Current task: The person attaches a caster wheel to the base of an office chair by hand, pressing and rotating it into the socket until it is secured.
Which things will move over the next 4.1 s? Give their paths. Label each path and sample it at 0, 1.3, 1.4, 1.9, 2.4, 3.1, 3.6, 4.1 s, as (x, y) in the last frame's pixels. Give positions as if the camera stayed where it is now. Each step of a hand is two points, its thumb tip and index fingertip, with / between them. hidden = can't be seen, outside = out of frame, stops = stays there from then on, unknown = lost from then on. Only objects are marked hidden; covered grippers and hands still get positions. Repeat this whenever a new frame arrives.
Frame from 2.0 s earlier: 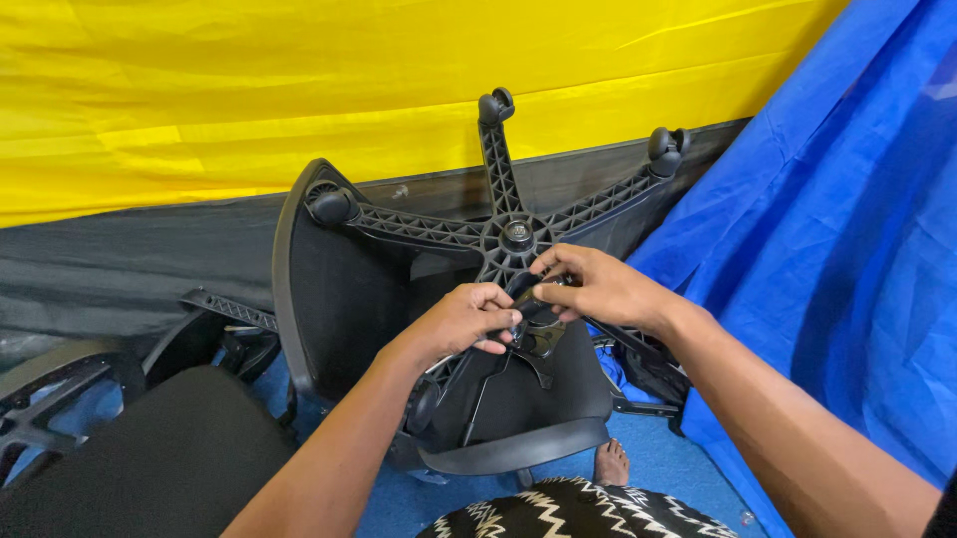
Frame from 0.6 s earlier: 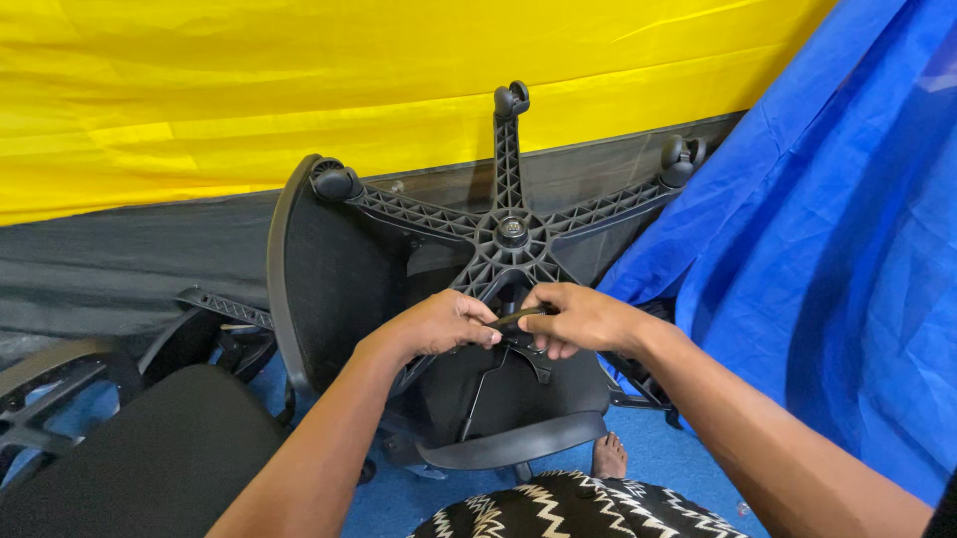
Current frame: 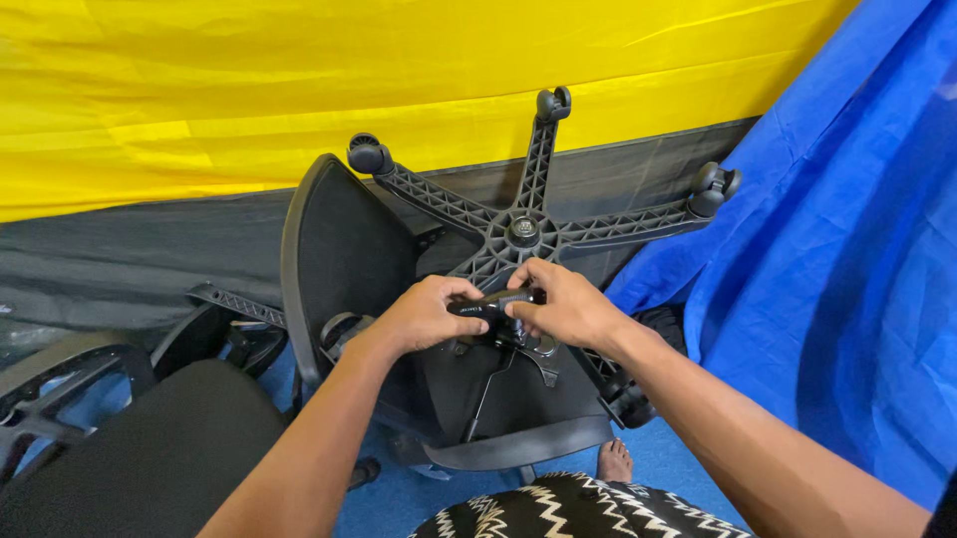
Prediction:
black glossy-handled screwdriver: (498, 303) (482, 301) (483, 303) (489, 300) (494, 284) (482, 299) (491, 281) (495, 286)
left hand: (483, 333)/(483, 312) (485, 322)/(481, 292) (481, 324)/(482, 299) (480, 321)/(476, 290) (472, 294)/(478, 287) (464, 324)/(458, 304) (462, 303)/(463, 286) (459, 306)/(452, 299)
right hand: (511, 309)/(517, 296) (496, 283)/(509, 314) (497, 286)/(509, 317) (493, 288)/(513, 327) (483, 292)/(484, 287) (481, 311)/(486, 299) (481, 288)/(491, 283) (485, 289)/(493, 283)

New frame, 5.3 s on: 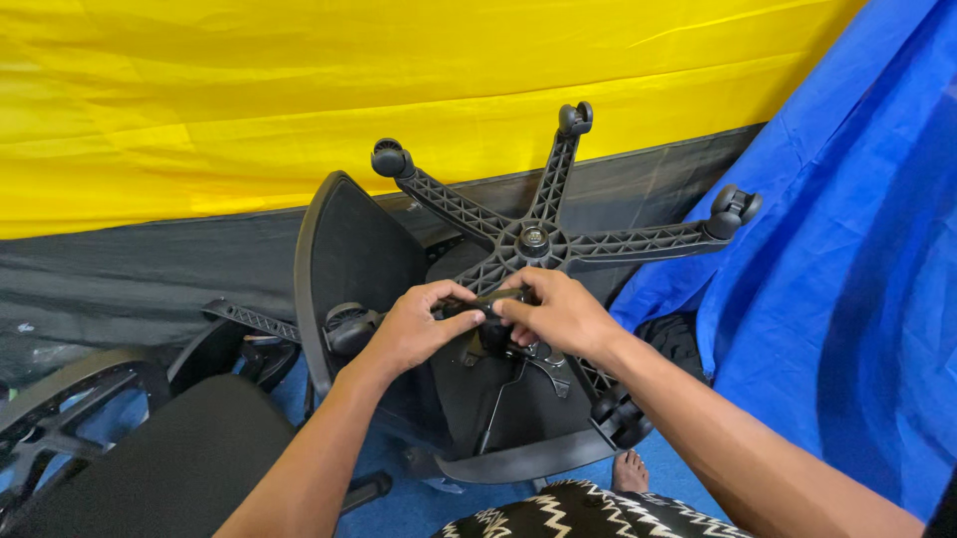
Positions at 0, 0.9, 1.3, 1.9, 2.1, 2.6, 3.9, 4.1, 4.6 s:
black glossy-handled screwdriver: (490, 302) (533, 267) (521, 272) (515, 278) (505, 283) (494, 281) (498, 273) (494, 280) (489, 274)
left hand: (477, 323)/(470, 306) (422, 311)/(433, 276) (416, 316)/(427, 301) (422, 327)/(439, 315) (422, 336)/(436, 321) (429, 350)/(442, 338) (483, 321)/(469, 285) (483, 321)/(482, 304) (490, 320)/(483, 295)
right hand: (500, 308)/(502, 307) (533, 266)/(537, 265) (517, 277)/(520, 272) (510, 264)/(524, 281) (502, 269)/(515, 284) (492, 264)/(513, 282) (482, 269)/(520, 281) (485, 293)/(480, 260) (486, 284)/(491, 252)

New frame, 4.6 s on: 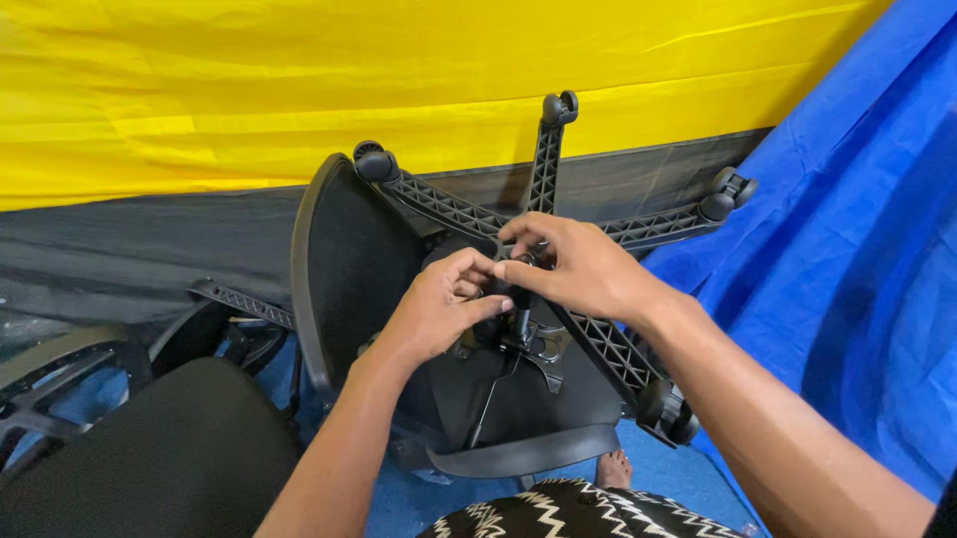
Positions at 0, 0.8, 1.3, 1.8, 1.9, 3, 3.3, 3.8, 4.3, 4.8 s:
black glossy-handled screwdriver: (507, 263) (505, 271) (501, 278) (517, 269) (511, 271) (480, 258) (475, 256) (478, 253) (449, 244) (445, 272)
black five-spoke chair base with casters: (537, 238) (537, 238) (537, 238) (537, 238) (537, 238) (535, 243) (573, 233) stops
left hand: (505, 310)/(499, 285) (501, 302)/(496, 272) (489, 313)/(479, 287) (500, 314)/(489, 292) (499, 313)/(486, 293) (468, 314)/(464, 287) (467, 309)/(465, 271) (473, 290)/(478, 260) (459, 284)/(453, 250) (457, 306)/(450, 274)
right hand: (506, 272)/(510, 241) (503, 275)/(495, 257) (509, 293)/(495, 267) (503, 280)/(504, 258) (507, 285)/(501, 261) (456, 265)/(463, 235) (462, 264)/(468, 246) (484, 255)/(470, 236) (458, 256)/(438, 225) (433, 282)/(450, 248)

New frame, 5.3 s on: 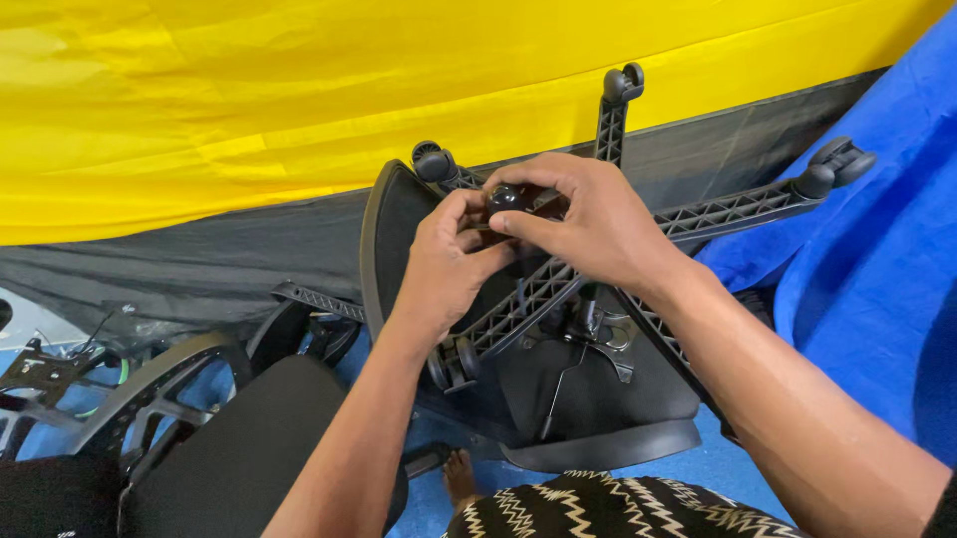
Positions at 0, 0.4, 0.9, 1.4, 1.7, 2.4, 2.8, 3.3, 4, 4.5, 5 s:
black glossy-handled screwdriver: (504, 202) (541, 197) (544, 202) (553, 214) (544, 218) (557, 219) (543, 228) (556, 216) (560, 214) (554, 222) (547, 226)
left hand: (518, 245)/(505, 209) (552, 241)/(538, 205) (554, 240)/(538, 210) (553, 249)/(531, 213) (555, 261)/(551, 223) (557, 259)/(545, 228) (559, 262)/(546, 233) (572, 267)/(559, 237) (562, 264)/(549, 248) (558, 272)/(549, 254) (552, 264)/(540, 241)
right hand: (505, 225)/(495, 193) (542, 216)/(533, 185) (546, 219)/(538, 188) (540, 227)/(552, 196) (531, 230)/(547, 205) (544, 233)/(563, 200) (533, 241)/(555, 208) (542, 229)/(562, 198) (547, 233)/(555, 191) (542, 238)/(559, 201) (528, 239)/(543, 209)

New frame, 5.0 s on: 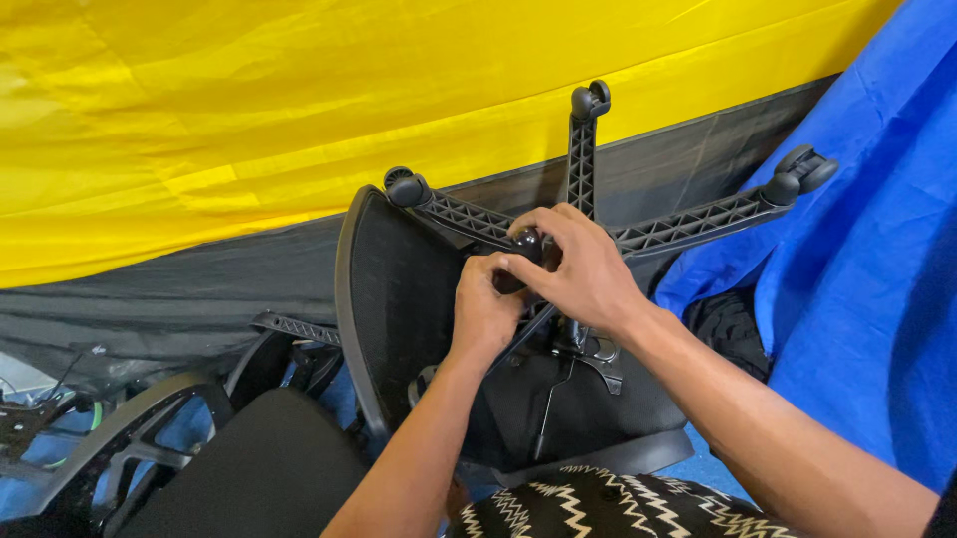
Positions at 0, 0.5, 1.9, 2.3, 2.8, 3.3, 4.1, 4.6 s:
black glossy-handled screwdriver: (523, 248) (535, 244) (553, 241) (566, 229) (571, 253) (570, 256) (560, 252) (573, 253)
left hand: (532, 285)/(518, 263) (538, 287)/(529, 264) (534, 298)/(526, 287) (525, 296)/(524, 287) (519, 323)/(518, 311) (520, 323)/(516, 311) (516, 319)/(522, 310) (527, 319)/(527, 298)
right hand: (505, 263)/(518, 233) (516, 252)/(541, 229) (531, 251)/(548, 244) (537, 220)/(554, 221) (552, 241)/(559, 254) (543, 259)/(569, 245) (554, 259)/(552, 231) (551, 251)/(589, 250)

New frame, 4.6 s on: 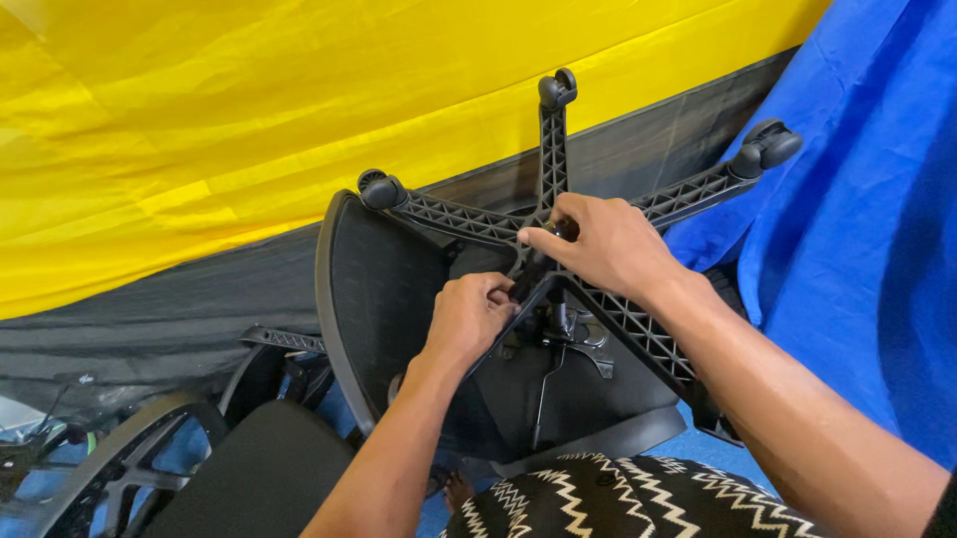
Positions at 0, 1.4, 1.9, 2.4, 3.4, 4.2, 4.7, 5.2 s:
black glossy-handled screwdriver: (552, 239) (547, 255) (545, 262) (553, 241) (539, 246) (536, 236) (513, 248) (512, 246)
left hand: (512, 309)/(511, 287) (529, 295)/(529, 273) (531, 297)/(533, 275) (526, 286)/(524, 265) (529, 285)/(527, 259) (529, 278)/(520, 242) (524, 285)/(525, 260) (520, 281)/(521, 260)
right hand: (529, 239)/(567, 234) (538, 260)/(537, 245) (544, 275)/(535, 256) (537, 254)/(545, 238) (536, 262)/(535, 226) (515, 237)/(538, 229) (506, 263)/(535, 240) (519, 251)/(506, 224)

